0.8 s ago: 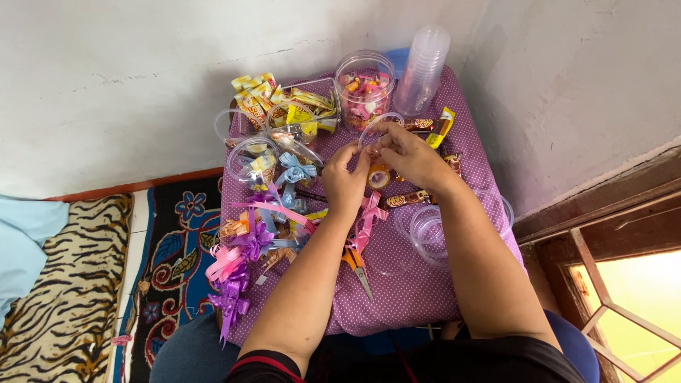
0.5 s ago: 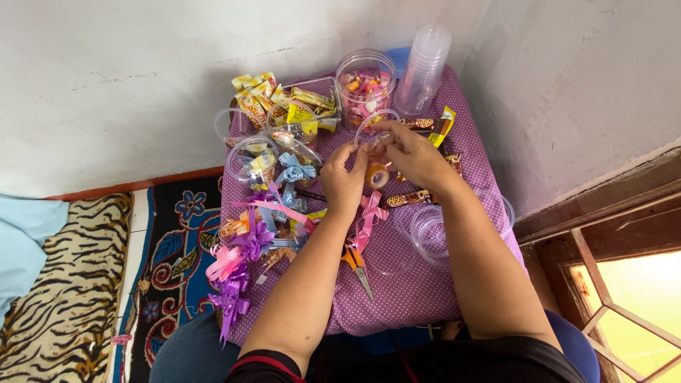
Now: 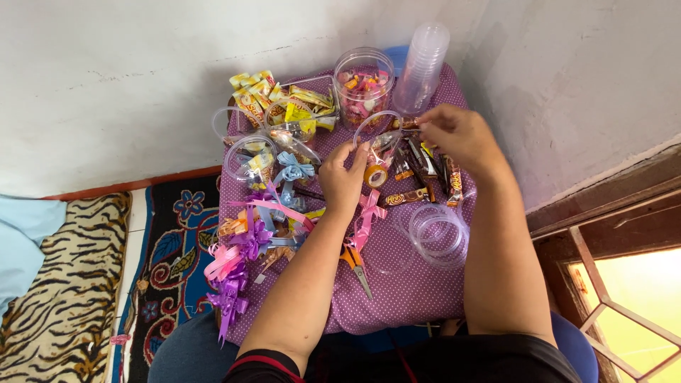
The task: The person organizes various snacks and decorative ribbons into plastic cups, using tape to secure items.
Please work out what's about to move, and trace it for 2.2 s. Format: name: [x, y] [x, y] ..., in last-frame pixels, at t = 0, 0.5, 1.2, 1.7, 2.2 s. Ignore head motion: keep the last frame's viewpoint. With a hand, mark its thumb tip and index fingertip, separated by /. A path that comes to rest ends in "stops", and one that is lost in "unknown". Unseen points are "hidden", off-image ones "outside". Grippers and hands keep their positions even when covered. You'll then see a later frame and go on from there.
right hand: [426, 129]/[421, 121] [420, 144]/[423, 143] [358, 264]/[361, 256] [347, 245]/[352, 249] [356, 241]/[359, 245]

